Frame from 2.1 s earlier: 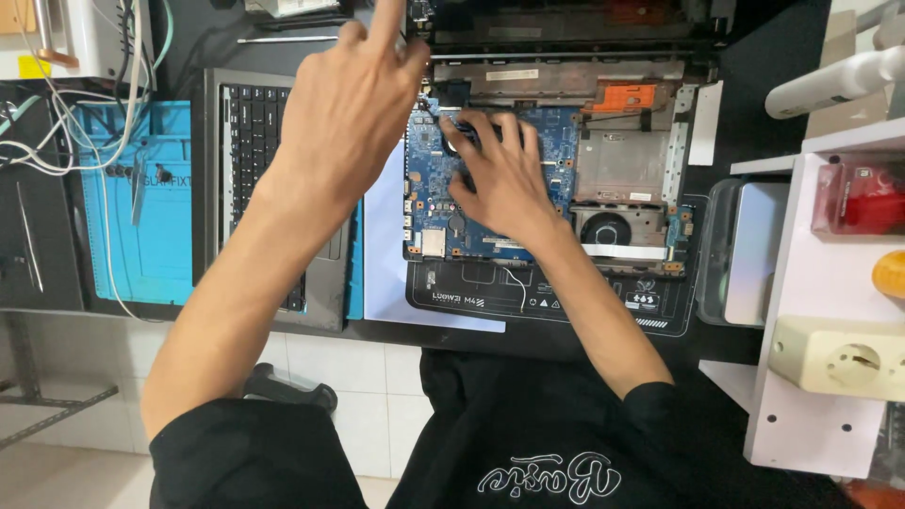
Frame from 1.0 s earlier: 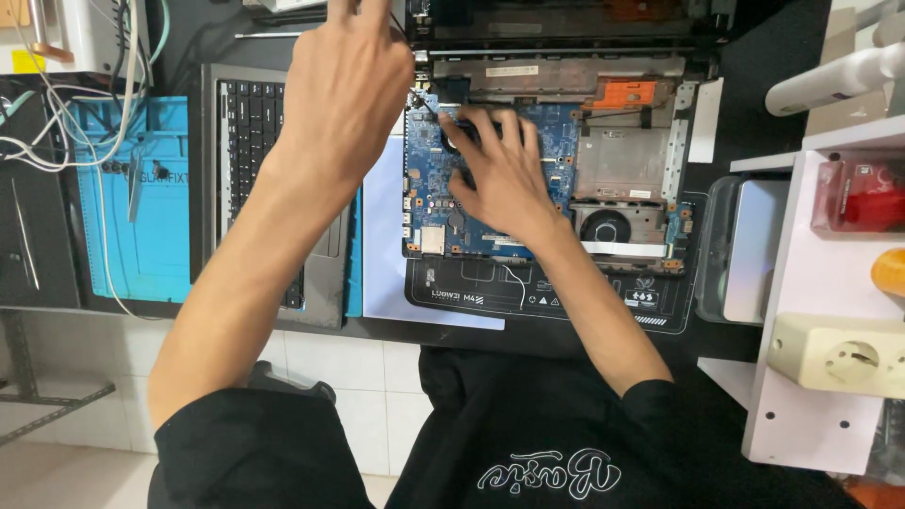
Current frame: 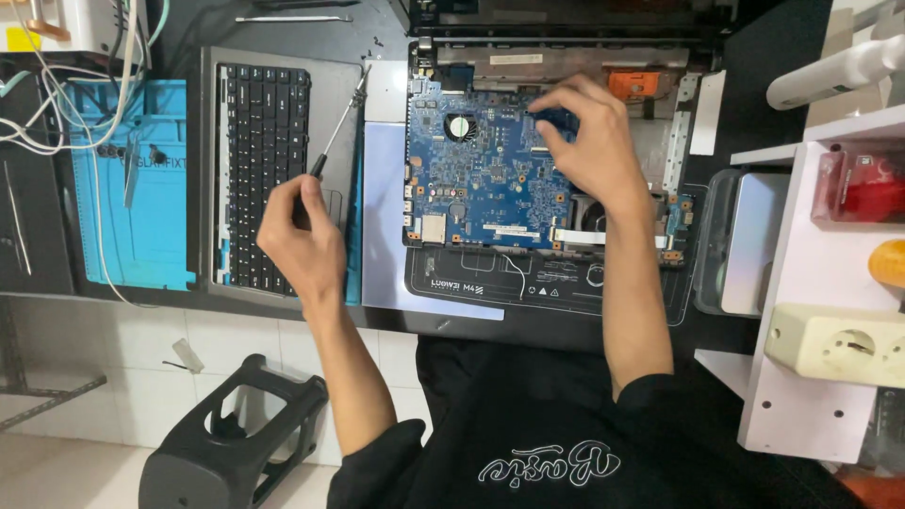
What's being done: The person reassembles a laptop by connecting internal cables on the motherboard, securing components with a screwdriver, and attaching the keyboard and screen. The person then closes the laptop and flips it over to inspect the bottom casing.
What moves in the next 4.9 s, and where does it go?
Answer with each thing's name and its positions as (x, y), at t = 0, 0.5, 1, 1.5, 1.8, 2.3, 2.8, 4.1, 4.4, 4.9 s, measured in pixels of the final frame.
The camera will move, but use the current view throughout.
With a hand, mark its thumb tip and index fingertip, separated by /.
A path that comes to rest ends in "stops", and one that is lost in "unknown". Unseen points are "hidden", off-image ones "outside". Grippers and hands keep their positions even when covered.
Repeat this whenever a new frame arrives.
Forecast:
dark-handled precision screwdriver: (320, 163) (311, 147) (318, 86) (328, 89) (401, 140) (441, 158) (445, 150) (484, 162) (489, 162) hidden
left hand: (307, 180)/(310, 181) (302, 164)/(297, 160) (315, 85)/(311, 84) (315, 89)/(316, 88) (371, 152)/(370, 141) (408, 166)/(406, 155) (410, 145)/(413, 140) (477, 165)/(471, 157) (487, 166)/(478, 157) (525, 179)/(494, 156)
right hand: (541, 127)/(537, 108) (548, 130)/(542, 114) (550, 131)/(546, 110) (549, 131)/(543, 110) (530, 135)/(533, 99) (537, 143)/(540, 132) (530, 170)/(546, 154) (545, 144)/(547, 111) stops

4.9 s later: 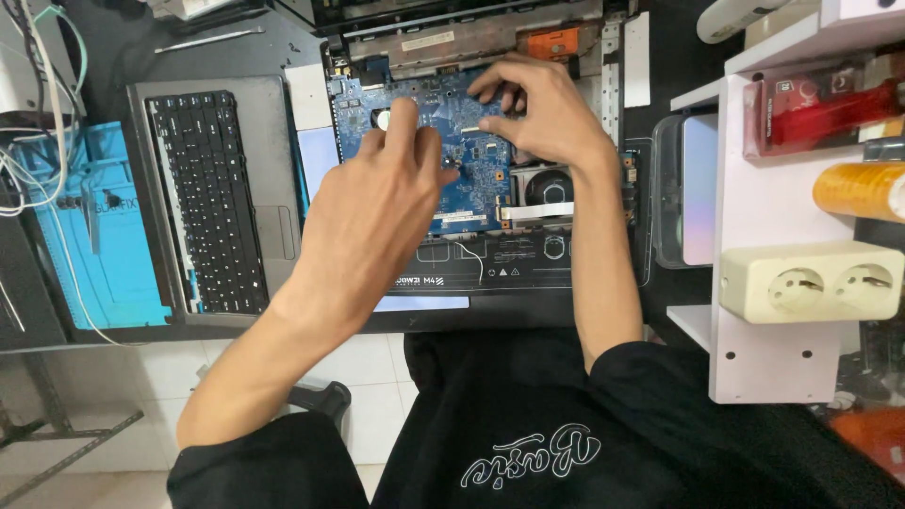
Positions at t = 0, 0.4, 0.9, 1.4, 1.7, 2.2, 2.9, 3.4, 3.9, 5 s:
dark-handled precision screwdriver: hidden hidden hidden hidden (407, 159) (362, 158) (402, 141) (427, 159) (184, 76) (204, 143)
left hand: (444, 174)/(406, 157) (442, 183)/(437, 172) (442, 181)/(440, 170) (442, 180)/(443, 167) (396, 165)/(384, 160) (348, 161)/(326, 172) (423, 174)/(412, 154) (428, 170)/(419, 162) (222, 83)/(219, 83) (190, 149)/(191, 152)
right hand: (481, 130)/(476, 95) (483, 129)/(476, 93) (485, 130)/(477, 94) (485, 126)/(477, 91) (483, 129)/(469, 108) (469, 143)/(461, 129) (434, 162)/(431, 155) (441, 163)/(440, 161) (448, 143)/(434, 126) (447, 145)/(434, 124)

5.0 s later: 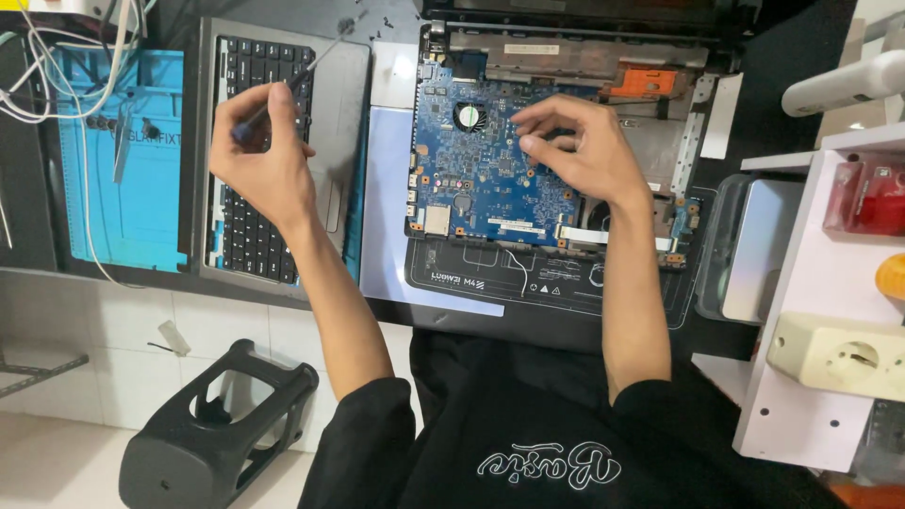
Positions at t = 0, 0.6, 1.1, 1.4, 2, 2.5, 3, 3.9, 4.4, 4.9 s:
dark-handled precision screwdriver: (294, 85) (354, 75) (388, 140) (435, 152) (440, 153) (458, 146) (461, 141) (503, 163) (529, 167) (537, 162)
left hand: (281, 87)/(277, 90) (345, 90)/(339, 78) (348, 149)/(348, 140) (398, 159)/(398, 149) (396, 149)/(399, 145) (422, 136)/(424, 132) (420, 129)/(422, 128) (491, 159)/(484, 149) (520, 171)/(515, 159) (531, 168)/(513, 162)
right hand: (526, 146)/(517, 122) (526, 147)/(517, 123) (528, 138)/(520, 118) (532, 135)/(525, 123) (530, 163)/(540, 154) (525, 168)/(543, 157) (527, 161)/(546, 153) (554, 139)/(561, 86) (558, 125)/(557, 87) (556, 121)/(556, 87)

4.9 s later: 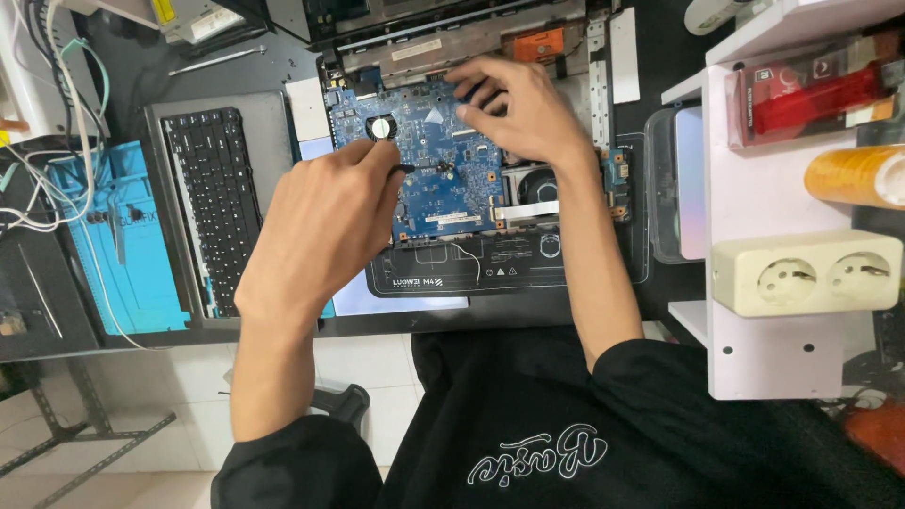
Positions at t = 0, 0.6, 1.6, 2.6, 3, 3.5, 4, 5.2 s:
dark-handled precision screwdriver: (404, 168) hidden hidden hidden hidden (284, 195) (325, 216) (327, 200)
left hand: (399, 176)/(382, 175) (394, 200)/(414, 166) (427, 180)/(422, 169) (421, 176)/(408, 177) (435, 179)/(422, 187) (250, 211)/(240, 219) (308, 243)/(308, 244) (322, 222)/(315, 232)
right hand: (463, 112)/(453, 79) (462, 113)/(454, 79) (463, 113)/(452, 78) (466, 114)/(455, 81) (468, 118)/(456, 80) (467, 109)/(457, 80) (474, 91)/(468, 73) (509, 181)/(510, 156)

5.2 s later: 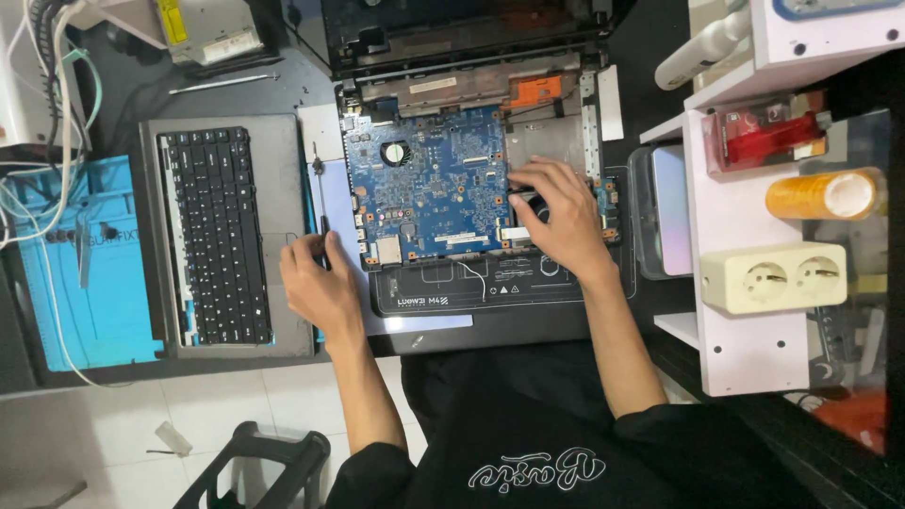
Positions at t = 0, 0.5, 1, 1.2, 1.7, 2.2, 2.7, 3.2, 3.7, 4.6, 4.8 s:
dark-handled precision screwdriver: (322, 219) (324, 202) (330, 192) stops
black laptop keyboard: (219, 236) (219, 236) (219, 236) (219, 236) (223, 243) (182, 256) (351, 250) (503, 196) (496, 200) (491, 183) (490, 183)
gray laptop palm rest cover with touchpad: (228, 238) (228, 238) (228, 238) (228, 238) (229, 243) (183, 260) (340, 257) (497, 204) (487, 207) (502, 203) (502, 203)
left hand: (329, 235)/(320, 245) (323, 225)/(316, 234) (266, 316)/(197, 337) (270, 315)/(209, 334) (237, 350)/(196, 364) (203, 378)/(153, 398) (271, 343)/(215, 338) (398, 234)/(368, 205) (409, 241)/(370, 211) (389, 224)/(356, 196) (379, 216)/(354, 197)
right hand: (514, 199)/(516, 178) (508, 204)/(508, 184) (436, 217)/(417, 198) (318, 214)/(301, 194) (241, 169)/(222, 112) (224, 177)/(200, 108) (443, 234)/(469, 159) (596, 221)/(644, 172) (587, 226)/(620, 190) (609, 194)/(625, 169) (604, 190)/(617, 169)

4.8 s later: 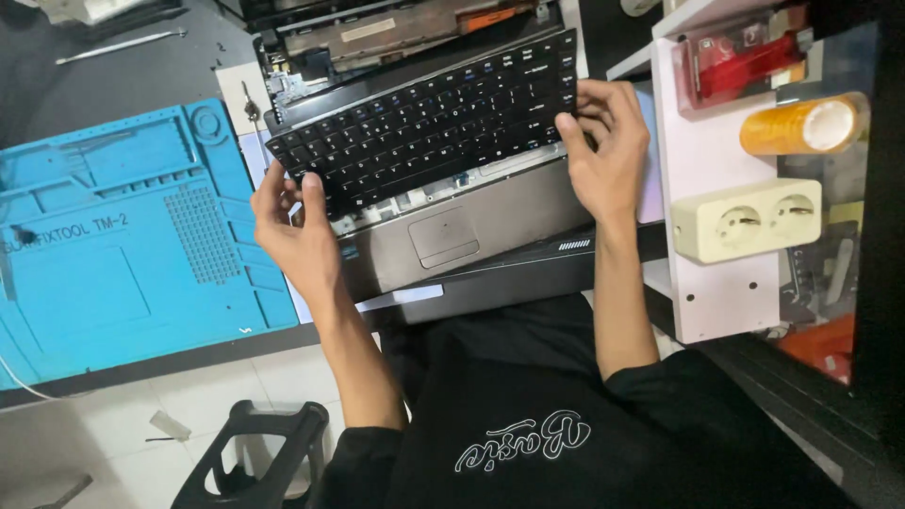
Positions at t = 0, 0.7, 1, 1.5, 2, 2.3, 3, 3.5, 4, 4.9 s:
black laptop keyboard: (431, 124) (431, 129) (429, 130) (430, 135) (422, 136) (418, 138) (417, 140) (420, 151) (430, 162) (437, 165)
gray laptop palm rest cover with touchpad: (441, 164) (441, 164) (441, 164) (441, 164) (441, 164) (410, 147) (414, 150) (412, 159) (418, 173) (427, 176)
left hand: (312, 179)/(279, 160) (309, 173)/(266, 151) (304, 175)/(257, 149) (293, 177)/(255, 156) (298, 179)/(262, 154) (307, 177)/(270, 147) (309, 176)/(278, 146) (287, 180)/(266, 174) (276, 189)/(246, 182) (312, 223)/(299, 213)
right hand: (560, 119)/(572, 92) (571, 101)/(572, 78) (560, 71)/(561, 32) (558, 74)/(560, 42) (550, 73)/(544, 42) (536, 81)/(533, 47) (533, 79)/(532, 49) (541, 72)/(545, 52) (560, 59)/(592, 24) (577, 64)/(601, 46)

